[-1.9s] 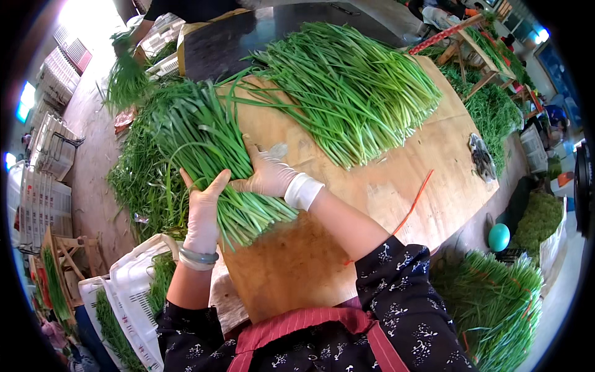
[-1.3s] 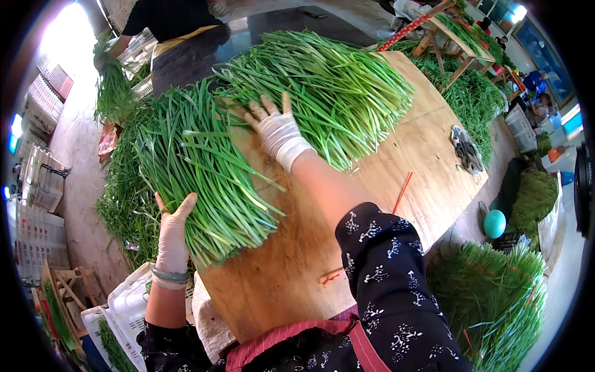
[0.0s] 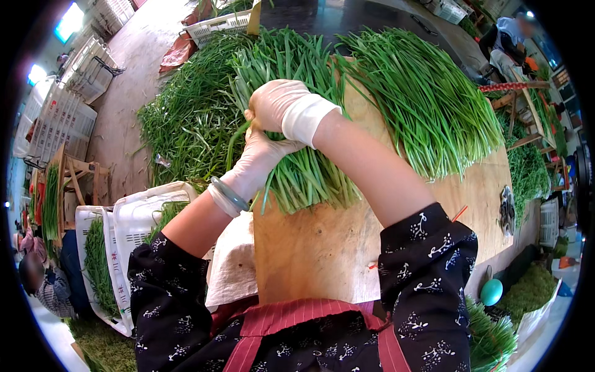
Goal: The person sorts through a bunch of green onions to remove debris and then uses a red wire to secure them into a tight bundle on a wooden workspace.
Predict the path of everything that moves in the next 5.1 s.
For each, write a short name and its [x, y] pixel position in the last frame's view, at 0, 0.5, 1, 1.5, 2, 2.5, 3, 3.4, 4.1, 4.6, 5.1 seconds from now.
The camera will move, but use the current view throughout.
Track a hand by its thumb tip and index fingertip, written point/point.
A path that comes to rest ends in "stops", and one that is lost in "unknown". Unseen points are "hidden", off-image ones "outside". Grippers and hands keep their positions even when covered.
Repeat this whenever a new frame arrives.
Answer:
left hand: [298, 131]/[267, 112] [263, 121]/[256, 115] [263, 125]/[236, 118] [252, 127]/[224, 124] [253, 130]/[226, 129] [248, 133]/[236, 126] [251, 132]/[243, 126] [246, 133]/[248, 125] [247, 134]/[252, 124] [250, 111]/[258, 115] [258, 106]/[267, 103]
right hand: [259, 121]/[269, 109] [286, 110]/[304, 67] [275, 70]/[283, 54] [272, 109]/[277, 102] [321, 81]/[324, 85] [317, 135]/[340, 128] outside [328, 60]/[326, 42] outside [307, 163]/[320, 158] [293, 123]/[303, 137]

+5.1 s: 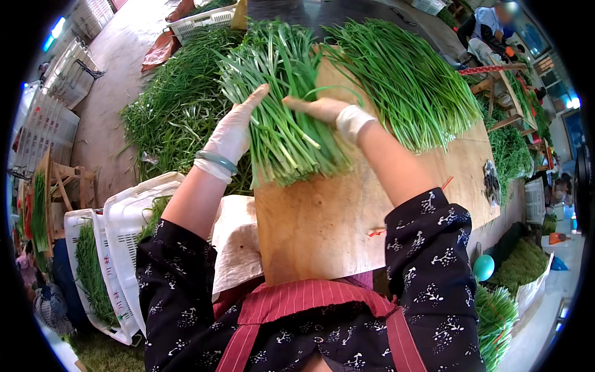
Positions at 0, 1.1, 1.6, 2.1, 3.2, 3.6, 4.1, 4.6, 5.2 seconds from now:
bunch of green onions: [282, 104] [293, 139] [289, 153] [288, 116] [313, 69] [299, 120] [305, 125] [302, 125] [303, 129]
left hand: [256, 87]/[262, 86] [293, 160]/[276, 140] [280, 166]/[286, 160] [297, 156]/[267, 102] [310, 95]/[299, 70] [303, 131]/[296, 120] [301, 125]/[295, 114] [293, 121]/[294, 117] [290, 148]/[283, 116]
right hand: [289, 102]/[296, 117] [306, 165]/[307, 150] [301, 162]/[290, 178] [300, 163]/[294, 120] [321, 106]/[311, 76] [316, 135]/[314, 132] [330, 154]/[332, 110] [325, 115]/[323, 103] [331, 78]/[325, 74]

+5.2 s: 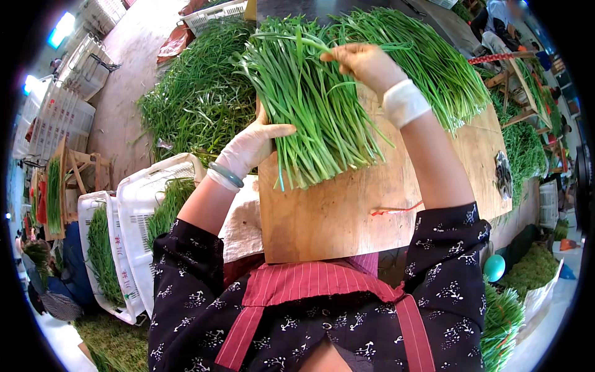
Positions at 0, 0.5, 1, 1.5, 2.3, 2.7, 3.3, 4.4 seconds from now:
bunch of green onions: [305, 107] [303, 102] [308, 102] [313, 103] [308, 105] [312, 109] [312, 102] [368, 155]
red wire tie: [415, 206] [415, 206] [415, 206] [415, 206] [415, 206] [417, 206] [366, 203] [366, 203]
left hand: [291, 123]/[287, 96] [307, 114]/[278, 93] [298, 110]/[286, 94] [280, 92]/[293, 94] [300, 94]/[298, 92] [307, 91]/[297, 87] [303, 96]/[288, 85] [374, 176]/[358, 142]
right hand: [329, 57]/[325, 55] [322, 143]/[321, 108] [318, 137]/[317, 112] [364, 130]/[365, 121] [308, 109]/[317, 100] [367, 190]/[397, 170] [380, 121]/[382, 116] [384, 161]/[370, 145]

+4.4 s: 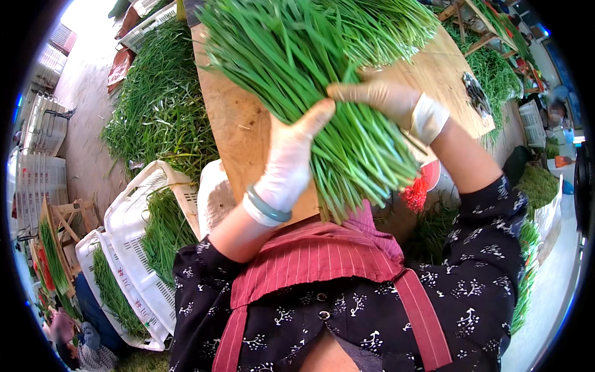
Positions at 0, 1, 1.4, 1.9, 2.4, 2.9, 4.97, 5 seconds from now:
bunch of green onions: [316, 93] [330, 113] [324, 107] [327, 108] [327, 108] [327, 108] [291, 122] [290, 120]
red wire tie: [336, 148] [336, 148] [316, 146] [291, 144] [299, 138] [389, 119] [274, 183] [273, 186]
left hand: [327, 110]/[304, 86] [313, 100]/[309, 111] [293, 93]/[289, 128] [297, 161]/[286, 145] [302, 149]/[296, 141] [298, 148]/[296, 143] [256, 148]/[255, 144] [256, 149]/[255, 145]
right hand: [330, 90]/[316, 85] [379, 117]/[376, 107] [279, 156]/[274, 150] [295, 150]/[295, 144] [303, 143]/[305, 138] [396, 117]/[394, 112] [289, 181]/[277, 173] [288, 184]/[277, 177]

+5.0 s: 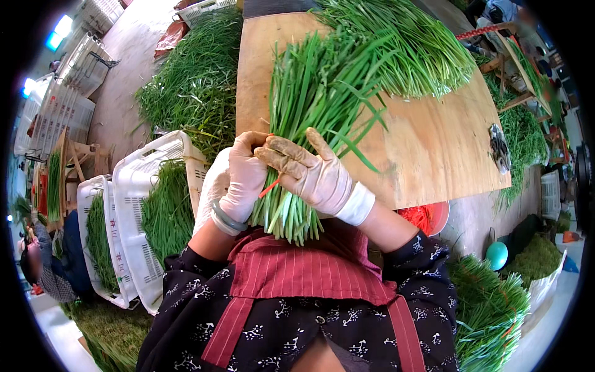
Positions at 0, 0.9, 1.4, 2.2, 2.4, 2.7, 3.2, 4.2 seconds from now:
bunch of green onions: [307, 123] [297, 122] [291, 129] [286, 121] [286, 118] [288, 119] [289, 119] [293, 119]
red wire tie: [275, 180] [269, 144] [269, 155] [264, 133] [264, 135] [266, 135] [266, 139] [264, 141]
left hand: [270, 143]/[270, 139] [259, 140]/[259, 139] [250, 139]/[251, 137] [261, 135]/[262, 135] [260, 135]/[261, 135] [260, 136]/[260, 134] [261, 144]/[259, 138] [258, 148]/[260, 133]
right hand: [288, 180]/[279, 170] [275, 155]/[272, 150] [287, 161]/[283, 160] [276, 146]/[273, 143] [274, 144]/[272, 137] [276, 144]/[274, 137] [275, 150]/[277, 148] [273, 149]/[275, 149]

